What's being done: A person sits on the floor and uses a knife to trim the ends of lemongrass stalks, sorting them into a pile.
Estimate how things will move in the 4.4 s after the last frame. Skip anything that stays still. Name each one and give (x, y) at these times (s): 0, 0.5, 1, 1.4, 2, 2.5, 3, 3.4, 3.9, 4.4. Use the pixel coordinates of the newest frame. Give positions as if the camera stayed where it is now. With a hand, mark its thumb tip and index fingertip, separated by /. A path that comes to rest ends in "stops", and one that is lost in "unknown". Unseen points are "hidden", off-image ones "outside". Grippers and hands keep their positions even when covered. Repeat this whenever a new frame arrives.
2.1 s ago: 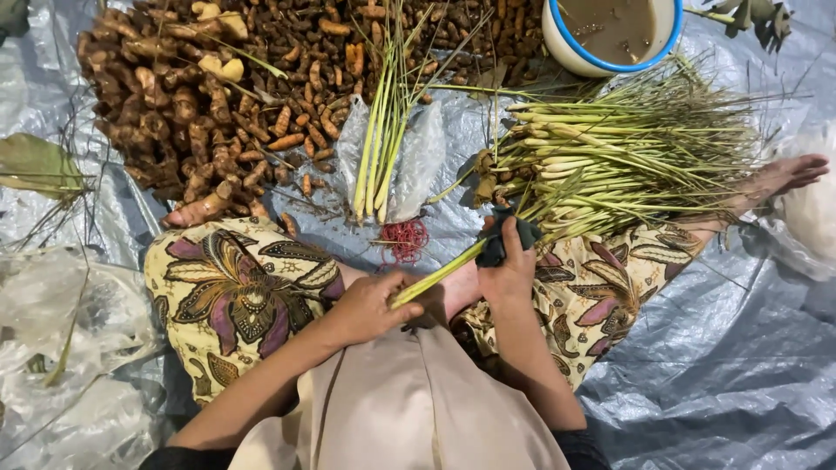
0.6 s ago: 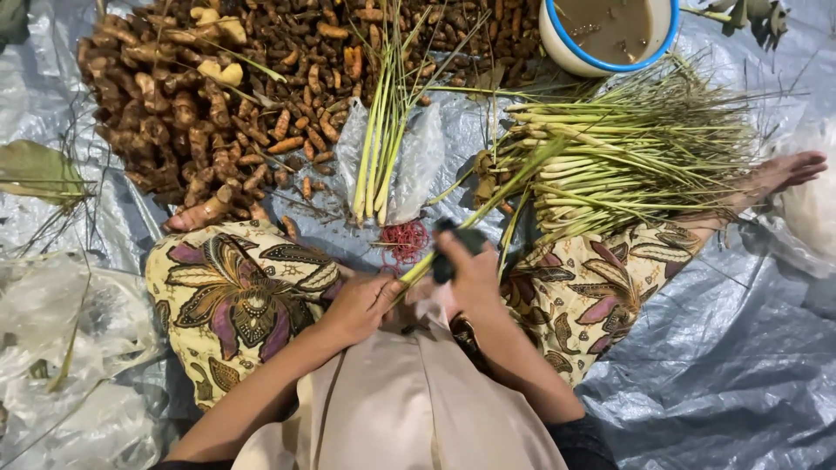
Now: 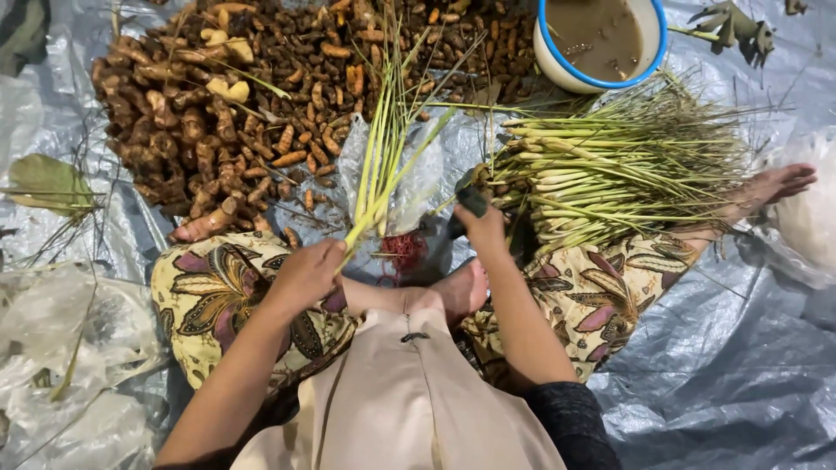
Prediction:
dark wiping cloth: (468, 208) (432, 223) (441, 267) (445, 300) (483, 254) (440, 273) (512, 246) (501, 245) (484, 255) (528, 244)
lemongrass stalk: (398, 176) (376, 141) hidden hidden hidden hidden hidden hidden hidden hidden
thin lemongrass stalk: hidden hidden (467, 187) (441, 158) (501, 239) (493, 219) (475, 259) (484, 241) (484, 245) (483, 248)
left hand: (343, 246)/(346, 261) (362, 194)/(359, 184) (406, 225)/(404, 244) (406, 246)/(413, 255) (415, 280)/(409, 289) (407, 271)/(409, 290) (388, 292)/(388, 310) (402, 278)/(406, 284) (397, 272)/(397, 309) (398, 283)/(400, 282)
right hand: (456, 207)/(464, 200) (438, 232)/(433, 212) (428, 271)/(426, 251) (422, 298)/(429, 278) (494, 231)/(488, 233) (420, 268)/(446, 259) (514, 225)/(515, 227) (504, 236)/(496, 231) (481, 237)/(489, 239) (539, 226)/(532, 228)

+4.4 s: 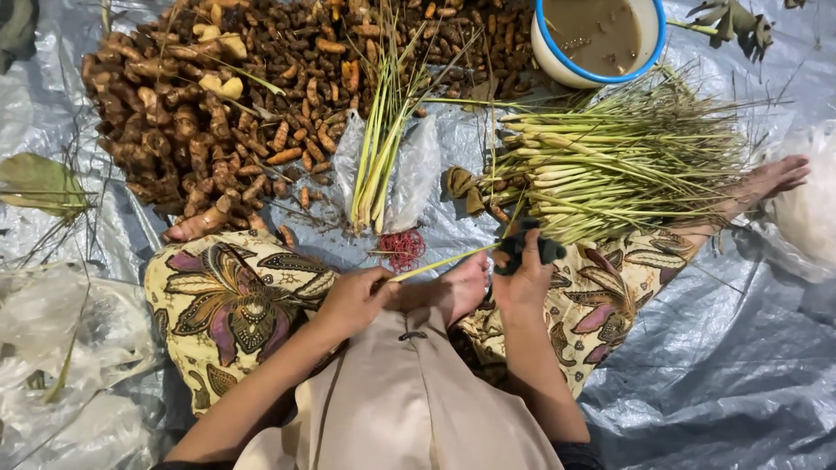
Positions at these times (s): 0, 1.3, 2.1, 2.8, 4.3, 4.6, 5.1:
dark wiping cloth: (525, 247) (503, 249) (539, 247) (449, 272) (559, 248) (464, 262) (462, 263)
thin lemongrass stalk: (481, 251) (484, 249) (477, 253) (489, 236) (477, 263) (491, 228) (483, 235)
left hand: (395, 285)/(398, 284) (404, 287)/(404, 287) (385, 276)/(384, 271) (399, 284)/(396, 305) (388, 283)/(373, 318) (406, 276)/(402, 311) (399, 287)/(385, 313)
right hand: (536, 229)/(530, 231) (491, 240)/(490, 242) (546, 228)/(541, 239) (429, 258)/(440, 250) (578, 232)/(565, 240) (459, 260)/(475, 255) (448, 250)/(456, 254)

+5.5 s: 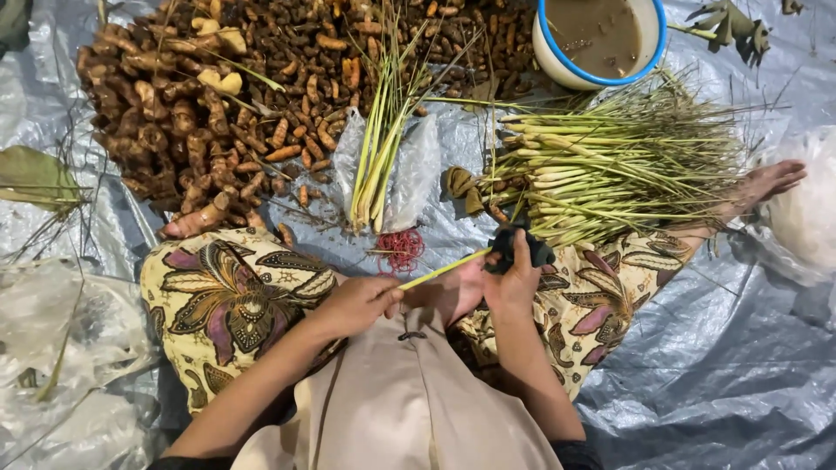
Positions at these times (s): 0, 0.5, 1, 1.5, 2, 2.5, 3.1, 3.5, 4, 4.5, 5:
dark wiping cloth: (517, 247) (439, 278) (541, 246) (452, 265) (577, 245) (608, 257) (602, 251) (601, 246) (594, 249) (524, 247) (473, 265)
thin lemongrass stalk: (483, 253) (490, 231) (481, 269) (486, 233) (441, 259) (358, 139) hidden hidden hidden hidden hidden
lemongrass stalk: hidden hidden hidden hidden hidden hidden hidden (596, 184) (562, 200) (496, 209) (508, 226)
left hand: (399, 292)/(403, 303) (404, 281)/(396, 310) (393, 292)/(405, 302) (405, 285)/(398, 313) (327, 277)/(333, 300) (312, 217)/(311, 234) (523, 201)/(521, 191) (556, 197)/(542, 181) (478, 234)/(459, 247) (395, 288)/(392, 275) (420, 300)/(411, 289)
right hand: (523, 230)/(519, 240) (421, 274)/(432, 266) (566, 235)/(547, 230) (442, 251)/(456, 251) (594, 230)/(587, 232) (633, 246)/(621, 244) (619, 240)/(609, 238) (616, 233)/(606, 236) (624, 241)/(601, 235) (554, 232)/(521, 231) (448, 266)/(456, 251)

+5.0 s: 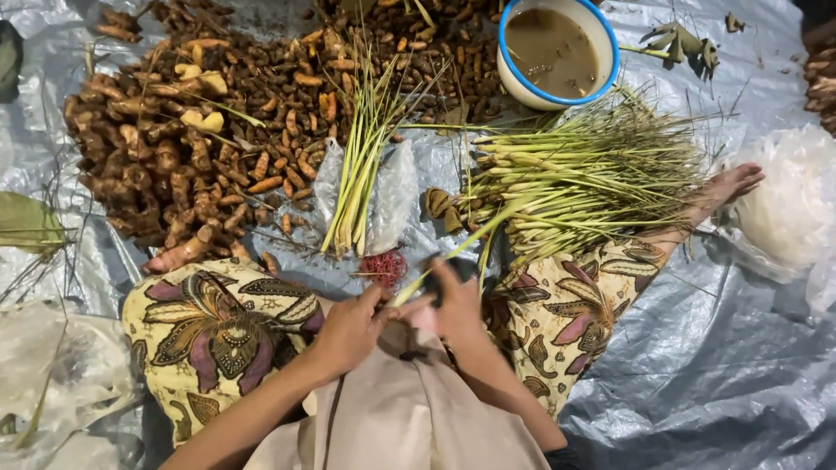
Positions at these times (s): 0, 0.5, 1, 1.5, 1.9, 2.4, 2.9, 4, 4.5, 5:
dark wiping cloth: (448, 277) (530, 260) (426, 291) (537, 262) (494, 268) (482, 264) (533, 263) (527, 257) (496, 261) (439, 286)
lemongrass stalk: (477, 236) (466, 275) (489, 244) (447, 285) (478, 257) (476, 263) (448, 274) (459, 268) (464, 250) (472, 248)
left hand: (396, 312)/(387, 302) (369, 322)/(370, 313) (394, 299)/(390, 318) (341, 306)/(333, 333) (375, 297)/(382, 313) (377, 300)/(373, 334) (339, 303)/(345, 306) (356, 285)/(355, 323) (360, 276)/(372, 298) (389, 288)/(385, 322)
right hand: (423, 278)/(431, 264) (546, 237)/(528, 242) (392, 296)/(410, 278) (546, 242)/(538, 248) (513, 265)/(491, 244) (462, 265)/(469, 259) (554, 246)/(527, 250) (540, 238)/(531, 243) (514, 257)/(490, 236) (408, 283)/(428, 274)

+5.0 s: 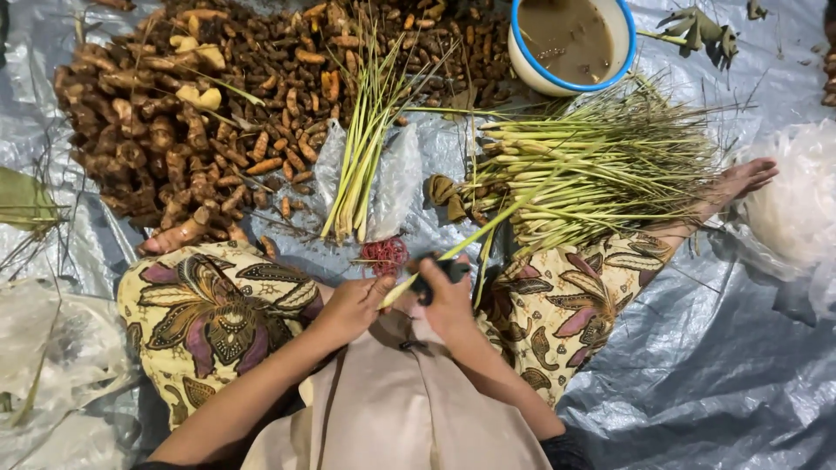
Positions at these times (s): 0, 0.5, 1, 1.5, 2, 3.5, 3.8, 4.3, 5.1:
dark wiping cloth: (439, 275) (547, 257) (426, 278) (494, 256) (528, 251) (566, 256) (493, 251) (482, 256) (508, 249)
lemongrass stalk: (474, 238) (452, 280) (471, 219) (475, 256) (467, 260) (442, 249) (447, 187) (469, 256) (468, 244)
left hand: (388, 277)/(384, 312) (353, 293)/(361, 316) (403, 299)/(396, 283) (382, 306)/(381, 299) (355, 281)/(355, 313) (325, 270)/(333, 268) (356, 261)/(367, 290) (372, 286)/(367, 320) (360, 282)/(350, 313)
right hand: (408, 272)/(428, 263) (570, 235)/(551, 238) (407, 273)/(420, 263) (493, 236)/(490, 239) (556, 235)/(526, 227) (597, 247)/(576, 236) (516, 243)/(497, 246) (473, 237)/(470, 244) (552, 236)/(514, 229)

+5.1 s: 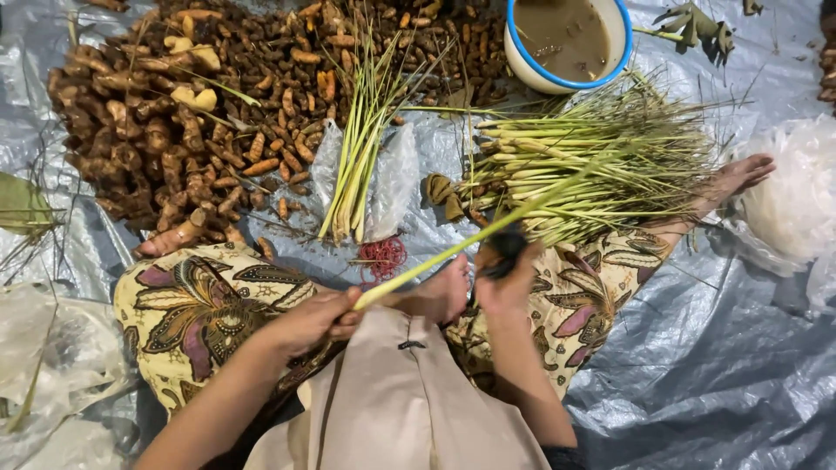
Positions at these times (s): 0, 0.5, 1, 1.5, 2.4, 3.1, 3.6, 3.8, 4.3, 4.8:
dark wiping cloth: (504, 248) (426, 280) (533, 255) (493, 252) (521, 254) (554, 253) (528, 226) (529, 219) (541, 228) (428, 276)
lemongrass stalk: (464, 244) (481, 235) (450, 276) (461, 239) (443, 268) (340, 173) (356, 142) (351, 153) (349, 149) hidden
lemongrass stalk: hidden hidden hidden hidden hidden hidden hidden hidden (605, 227) (527, 218)
left hand: (356, 283)/(346, 315) (390, 282)/(390, 311) (346, 298)/(340, 336) (361, 280)/(373, 308) (325, 290)/(326, 328) (247, 242)/(267, 274) (336, 214)/(331, 204) (333, 226)/(327, 218) (343, 222)/(322, 201) (408, 276)/(411, 259)
right hand: (548, 235)/(510, 228) (399, 283)/(415, 276) (546, 238)/(532, 245) (526, 242)/(505, 234) (525, 234)/(515, 234) (555, 234)/(553, 241) (511, 220)/(530, 209) (514, 221)/(538, 199) (522, 224)/(533, 216) (422, 276)/(425, 249)

